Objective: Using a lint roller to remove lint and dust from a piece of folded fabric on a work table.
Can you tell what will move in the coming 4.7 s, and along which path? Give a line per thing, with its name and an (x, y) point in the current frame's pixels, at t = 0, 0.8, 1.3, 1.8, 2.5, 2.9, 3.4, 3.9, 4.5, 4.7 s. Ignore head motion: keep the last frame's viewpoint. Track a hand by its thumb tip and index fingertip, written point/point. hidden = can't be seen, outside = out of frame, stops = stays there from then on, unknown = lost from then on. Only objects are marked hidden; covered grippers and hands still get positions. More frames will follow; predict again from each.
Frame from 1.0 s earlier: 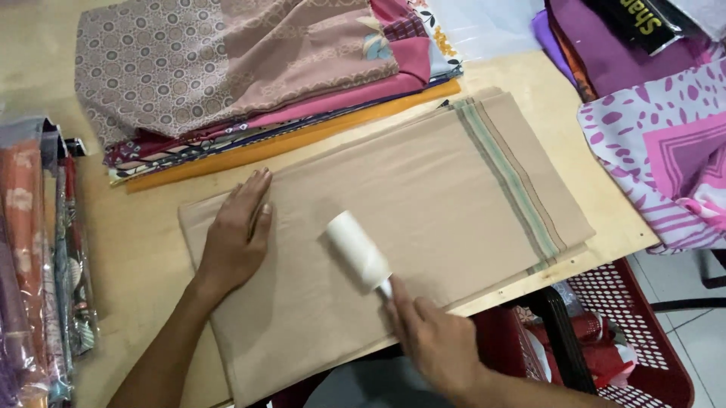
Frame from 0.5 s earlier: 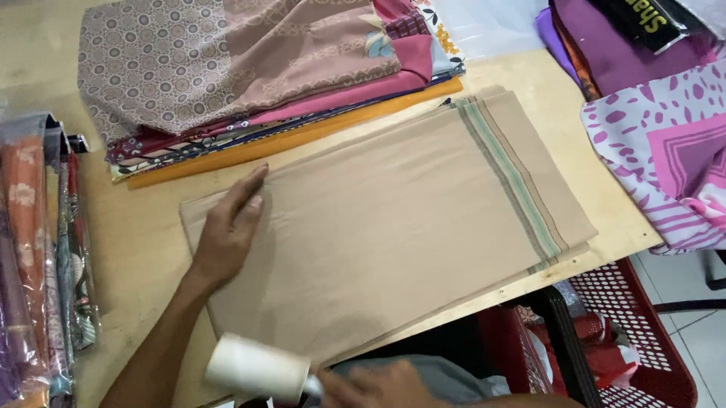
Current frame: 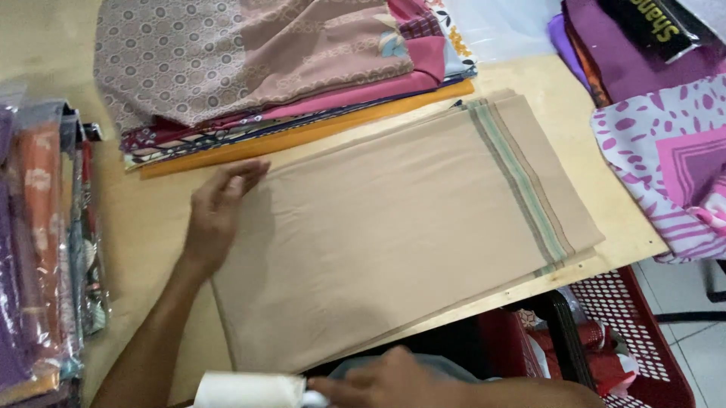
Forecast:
white lint roller: (254, 392) (263, 254) (242, 183) (281, 210) (248, 242) (232, 178) (260, 234) (430, 136) (408, 163) (352, 211)
left hand: (241, 176)/(260, 162) (378, 330)/(406, 302) (380, 333)/(408, 303) (381, 332)/(412, 314) (381, 334)/(409, 315) (377, 335)/(400, 309) (270, 237)/(245, 212) (302, 224)/(267, 187) (319, 223)/(291, 178) (326, 230)/(308, 179)
right hand: outside/(314, 381) (330, 236)/(302, 226) (314, 174)/(288, 170) (341, 200)/(318, 191) (321, 236)/(286, 217) (292, 202)/(275, 181) (300, 283)/(296, 251) (437, 182)/(449, 185) (439, 225)/(442, 219) (386, 262)/(387, 235)

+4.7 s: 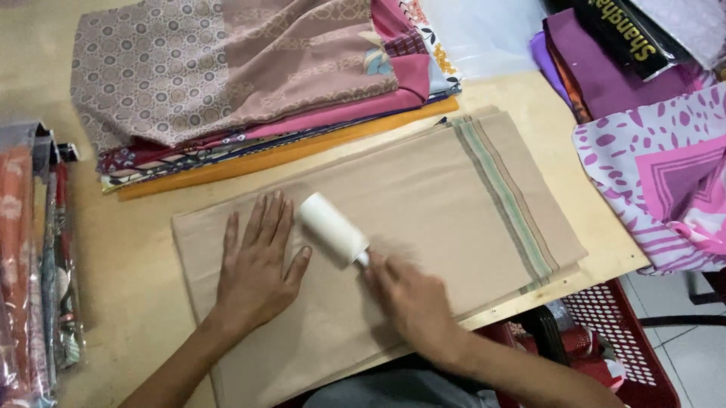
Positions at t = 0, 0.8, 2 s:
white lint roller: (335, 230) (384, 263) (554, 234)
left hand: (308, 250)/(289, 199) (364, 280)/(350, 218) (386, 340)/(387, 260)
right hand: (369, 282)/(371, 254) (419, 314)/(419, 286) (559, 292)/(565, 294)

